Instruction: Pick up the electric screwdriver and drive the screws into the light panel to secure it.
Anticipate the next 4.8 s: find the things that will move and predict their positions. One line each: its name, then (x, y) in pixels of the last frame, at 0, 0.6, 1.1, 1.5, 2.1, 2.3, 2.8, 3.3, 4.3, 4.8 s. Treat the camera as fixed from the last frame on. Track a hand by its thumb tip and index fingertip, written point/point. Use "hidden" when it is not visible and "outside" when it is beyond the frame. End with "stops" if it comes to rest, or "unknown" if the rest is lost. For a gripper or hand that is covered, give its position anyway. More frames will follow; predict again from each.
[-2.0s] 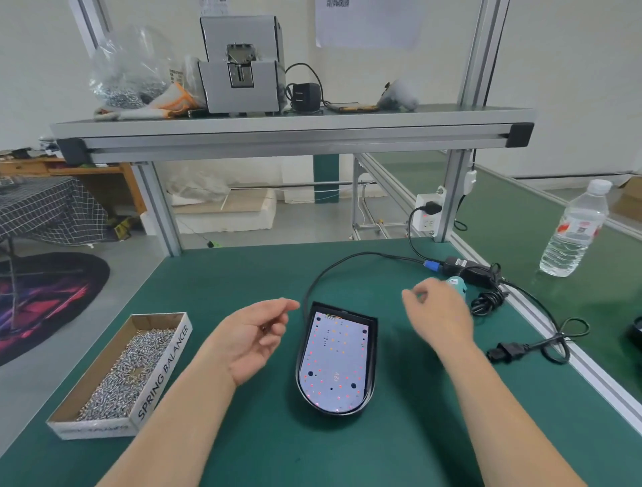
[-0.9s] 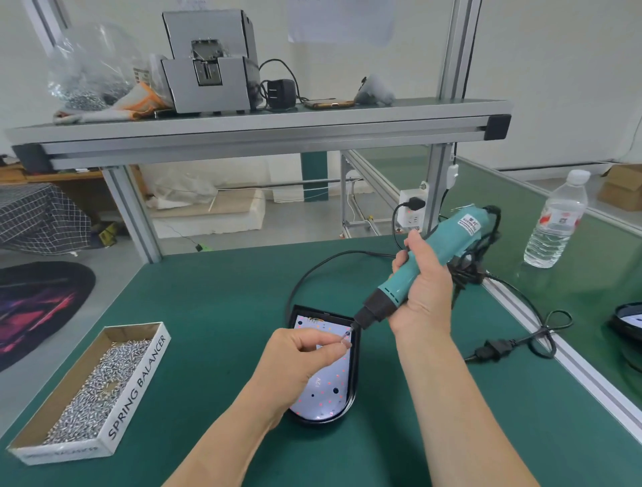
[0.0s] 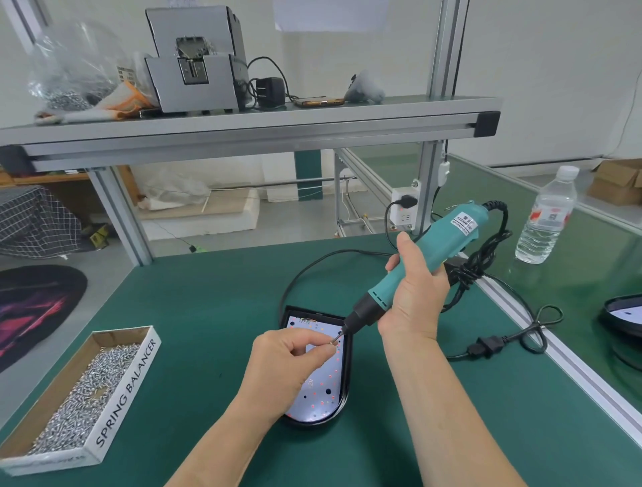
teal electric screwdriver: (416, 264) (412, 250) (377, 262) (374, 262) (372, 263) (380, 258) (395, 255) (392, 256) (396, 265) (381, 273)
small silver screw: hidden hidden hidden hidden hidden hidden hidden (293, 336) (299, 340) (315, 370)
left hand: (330, 342)/(335, 344) (297, 328)/(265, 354) (308, 354)/(294, 366) (309, 354)/(298, 363) (310, 353)/(296, 365) (311, 353)/(295, 367) (250, 340)/(262, 332) (289, 349)/(302, 336) (296, 347)/(304, 327) (290, 340)/(258, 368)
right hand: (399, 235)/(407, 249) (387, 232)/(397, 247) (356, 247)/(365, 260) (351, 248)/(362, 265) (346, 252)/(358, 263) (351, 243)/(360, 253) (372, 227)/(382, 243) (367, 223)/(373, 242) (378, 233)/(385, 254) (350, 252)/(360, 271)

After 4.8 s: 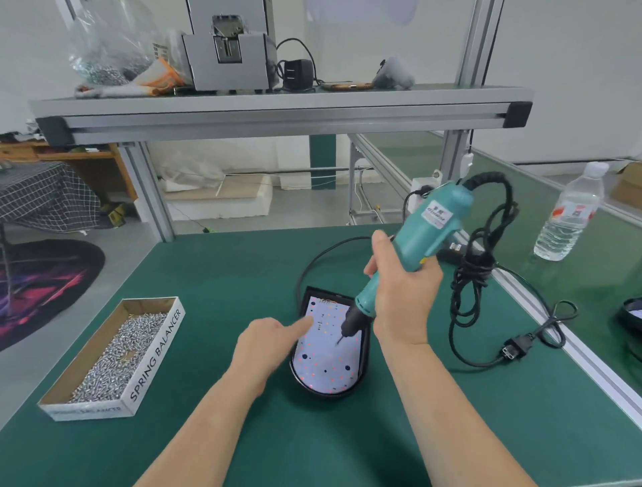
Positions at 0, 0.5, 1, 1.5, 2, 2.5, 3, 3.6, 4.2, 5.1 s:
teal electric screwdriver: (406, 255) (374, 283) (361, 282) (352, 287) (393, 271) (424, 235) (419, 232) (423, 242) (401, 213) (344, 228)
small silver screw: (338, 342) (327, 368) (326, 368) (324, 370) hidden hidden hidden hidden hidden hidden
small silver screw: hidden hidden hidden hidden hidden (311, 315) (318, 312) (324, 309) (326, 289) hidden
left hand: (311, 317)/(280, 341) (318, 343)/(293, 344) (317, 343)/(282, 342) (317, 343)/(282, 342) (276, 324)/(279, 331) (306, 316)/(315, 313) (312, 312)/(318, 312) (317, 311)/(319, 307) (309, 315)/(295, 327) (317, 329)/(291, 337)
right hand: (378, 233)/(386, 252) (350, 262)/(359, 284) (338, 266)/(349, 287) (326, 271)/(343, 299) (356, 249)/(362, 270) (404, 203)/(403, 224) (404, 207)/(402, 225) (412, 217)/(420, 228) (388, 201)/(396, 214) (330, 220)/(339, 242)

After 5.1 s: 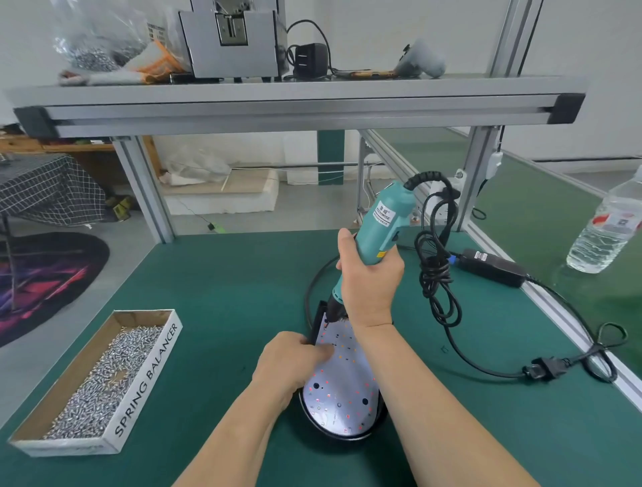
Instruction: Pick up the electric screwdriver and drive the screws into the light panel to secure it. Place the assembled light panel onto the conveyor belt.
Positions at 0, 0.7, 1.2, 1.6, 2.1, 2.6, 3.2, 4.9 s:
teal electric screwdriver: (369, 248) (362, 247) (469, 312) (465, 321) stops
black-framed LED light panel with cable: (342, 374) (343, 373) (340, 366) (337, 353) (336, 347) (338, 347) (334, 339) hidden
left hand: (329, 352)/(299, 362) (327, 352)/(301, 365) (328, 347)/(310, 354) (319, 332)/(303, 351) (313, 329)/(304, 346) (313, 330)/(301, 343) (315, 328)/(306, 342) unknown
right hand: (346, 231)/(355, 254) (334, 226)/(345, 248) (454, 286)/(483, 289) (458, 296)/(482, 283) (430, 268)/(417, 234) (419, 270)/(413, 261) (367, 304)/(375, 322) unknown

